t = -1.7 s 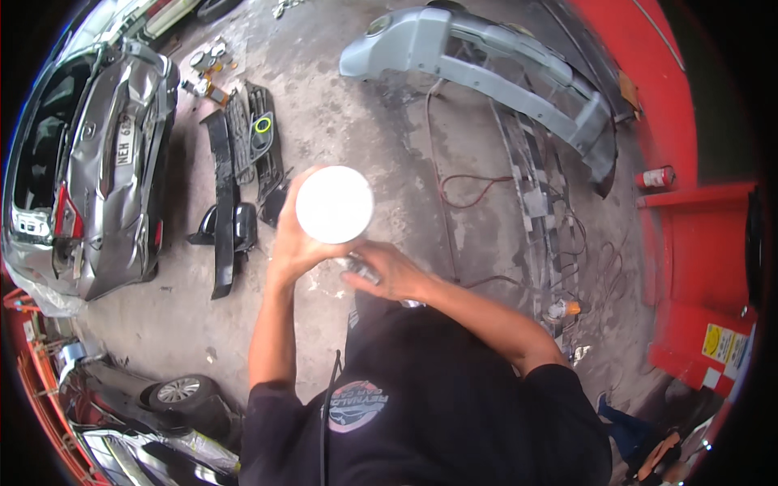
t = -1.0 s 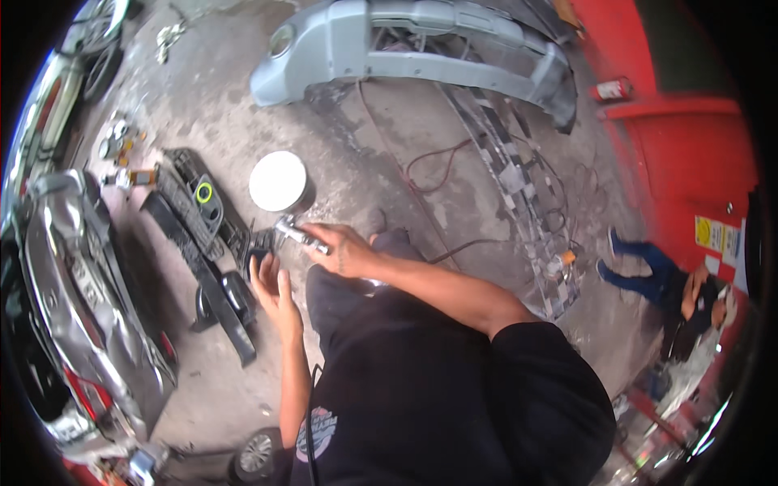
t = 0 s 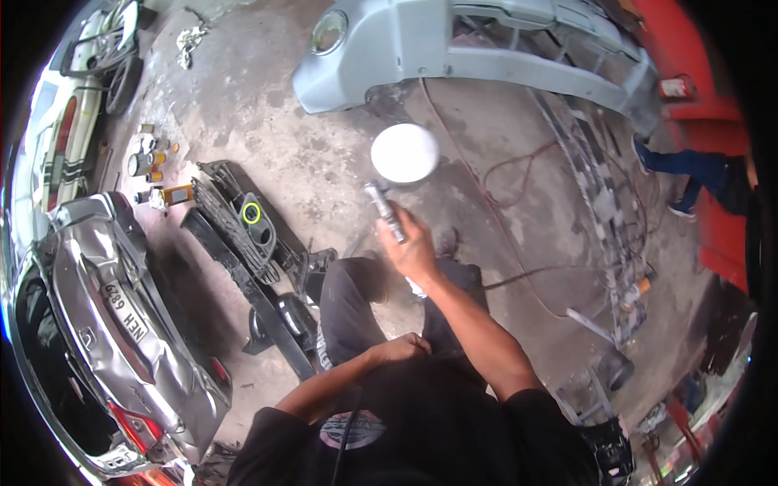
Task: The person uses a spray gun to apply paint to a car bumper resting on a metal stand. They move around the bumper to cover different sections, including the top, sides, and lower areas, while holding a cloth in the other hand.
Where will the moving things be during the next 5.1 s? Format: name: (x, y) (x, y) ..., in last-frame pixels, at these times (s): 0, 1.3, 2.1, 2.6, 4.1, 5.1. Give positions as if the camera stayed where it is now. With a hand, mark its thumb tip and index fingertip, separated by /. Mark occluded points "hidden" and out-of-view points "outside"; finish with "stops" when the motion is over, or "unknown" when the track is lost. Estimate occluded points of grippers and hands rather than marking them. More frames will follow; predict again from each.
metal spray gun with paint cup: (399, 173) (357, 149) (340, 143) (338, 123) (296, 139) (424, 92)
white cloth: (417, 288) (371, 231) (353, 222) (359, 208) (343, 208) (411, 181)
left hand: (424, 356)/(430, 358) (400, 192)/(405, 187) (399, 191)/(405, 186) (400, 192)/(408, 188) (398, 185)/(402, 179) (395, 191)/(402, 189)
right hand: (382, 225)/(387, 203) (351, 183)/(358, 173) (334, 178)/(339, 169) (334, 155)/(344, 150) (302, 169)/(310, 156) (397, 120)/(408, 116)

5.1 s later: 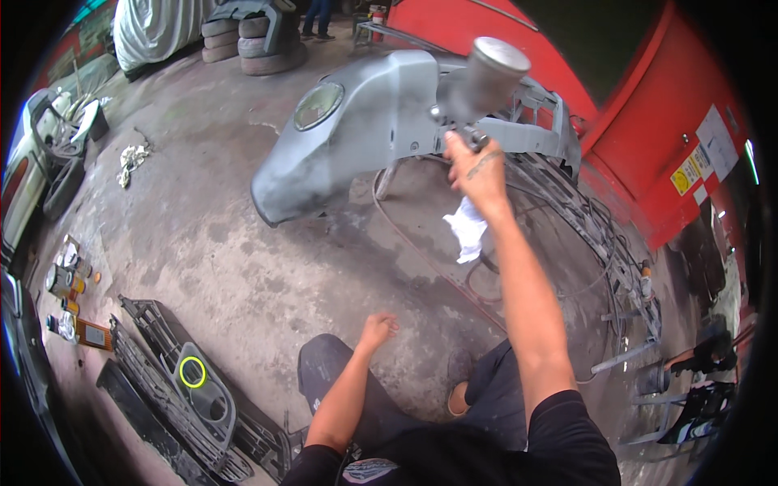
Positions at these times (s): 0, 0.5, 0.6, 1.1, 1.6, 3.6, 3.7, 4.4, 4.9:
metal spray gun with paint cup: (479, 95) (464, 55) (465, 46) (513, 96) (516, 155) (417, 227) (351, 233) (294, 244) (293, 205)
white cloth: (467, 230) (471, 191) (476, 176) (498, 221) (493, 273) (409, 340) (382, 347) (346, 350) (350, 326)
left hand: (389, 321)/(395, 318) (384, 323)/(391, 320) (386, 324)/(393, 320) (388, 325)/(393, 324) (377, 332)/(379, 326) (343, 333)/(338, 330) (342, 333)/(338, 331) (337, 338)/(336, 338) (343, 332)/(340, 334)
right hand: (449, 137)/(451, 144) (440, 94)/(442, 110) (444, 82)/(447, 97) (481, 129)/(484, 134) (487, 192)/(484, 200) (391, 274)/(396, 269) (343, 287)/(347, 275) (298, 294)/(300, 281) (295, 263)/(302, 252)

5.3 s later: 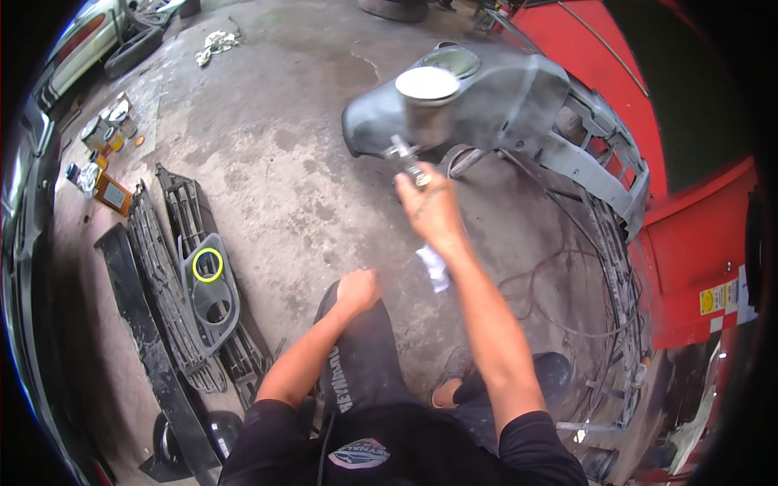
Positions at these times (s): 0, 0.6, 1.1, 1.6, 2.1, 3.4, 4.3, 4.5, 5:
metal spray gun with paint cup: (422, 122) (585, 170) (624, 214) (663, 203) (645, 164) (686, 152) (668, 131) (673, 157) (663, 176)
white cloth: (433, 267) (538, 281) (571, 285) (627, 244) (659, 249) (685, 205) (679, 201) (675, 217) (672, 243)
left hand: (378, 283)/(373, 285) (375, 280)/(372, 279) (371, 284)/(366, 283) (395, 358)/(382, 341) outside/(453, 449) (422, 293)/(412, 299) (532, 307)/(513, 302) (541, 307)/(522, 303) (571, 286)/(552, 287)
right hand: (403, 178)/(411, 171) (556, 200)/(552, 202) (595, 225)/(588, 227) (643, 203)/(638, 207) (650, 183)/(636, 185) (678, 156)/(675, 167) (669, 143)/(662, 153) (672, 166)/(666, 174) (666, 188)/(657, 192)

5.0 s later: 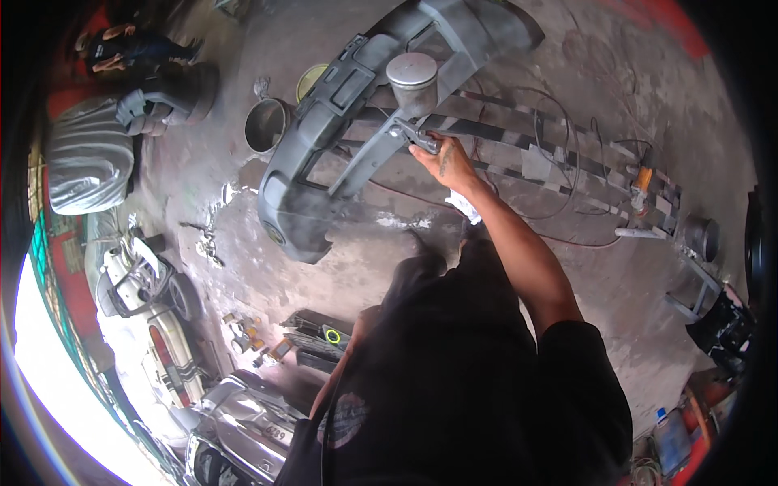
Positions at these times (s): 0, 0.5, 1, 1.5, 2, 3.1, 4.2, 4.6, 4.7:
metal spray gun with paint cup: (412, 97) (476, 65) (504, 50) (472, 26) (514, 87) (460, 73) (488, 52) (431, 95) (453, 85)
white cloth: (463, 205) (477, 180) (471, 155) (429, 130) (443, 158) (493, 184) (477, 164) (481, 204) (489, 199)
left hand: (386, 317)/(388, 311) (388, 316)/(389, 308) (381, 312)/(387, 303) (360, 300)/(366, 295) (344, 291)/(349, 287) (377, 303)/(376, 304) (385, 307)/(386, 301) (384, 300)/(389, 294) (386, 302)/(391, 295)
right hand: (415, 142)/(421, 135) (450, 107)/(458, 103) (469, 82)/(477, 86) (436, 56)/(438, 62) (464, 97)/(466, 101) (458, 113)/(464, 117) (461, 91)/(468, 92) (436, 143)/(442, 135) (450, 131)/(456, 127)

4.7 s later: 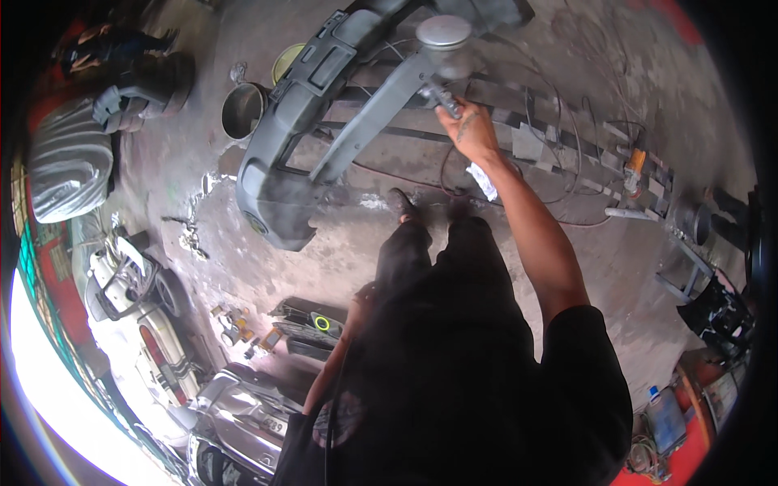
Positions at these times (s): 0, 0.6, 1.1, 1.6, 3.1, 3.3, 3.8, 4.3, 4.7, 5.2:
metal spray gun with paint cup: (441, 61) (372, 142) (510, 82) (395, 168) (411, 105) (342, 160) (323, 136) (337, 136) (317, 144) (294, 129)
white cloth: (481, 181) (453, 230) (486, 188) (459, 246) (442, 221) (413, 248) (401, 220) (407, 217) (402, 223) (367, 215)
right hand: (438, 109)/(445, 104) (392, 190)/(394, 176) (477, 117)/(485, 116) (408, 211)/(411, 201) (398, 158)/(410, 153) (353, 203)/(364, 194) (333, 181)/(342, 179) (343, 176)/(352, 174) (333, 185)/(343, 179) (306, 171)/(322, 165)

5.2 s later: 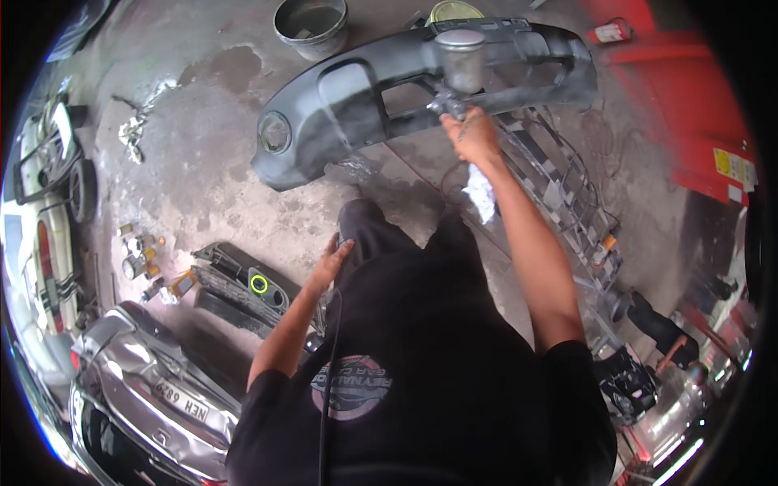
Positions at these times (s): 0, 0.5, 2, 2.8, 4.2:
metal spray gun with paint cup: (458, 73) (499, 86) (527, 111) (513, 85) (554, 29)
white cloth: (480, 193) (446, 212) (434, 198) (427, 185) (490, 146)
left hand: (352, 242)/(338, 236) (313, 251)/(313, 246) (263, 241)/(267, 235) (264, 236)/(269, 229) (276, 229)/(281, 224)
right hand: (442, 117)/(451, 121) (451, 125)/(463, 133) (468, 124)/(477, 131) (459, 107)/(470, 114) (500, 53)/(508, 71)

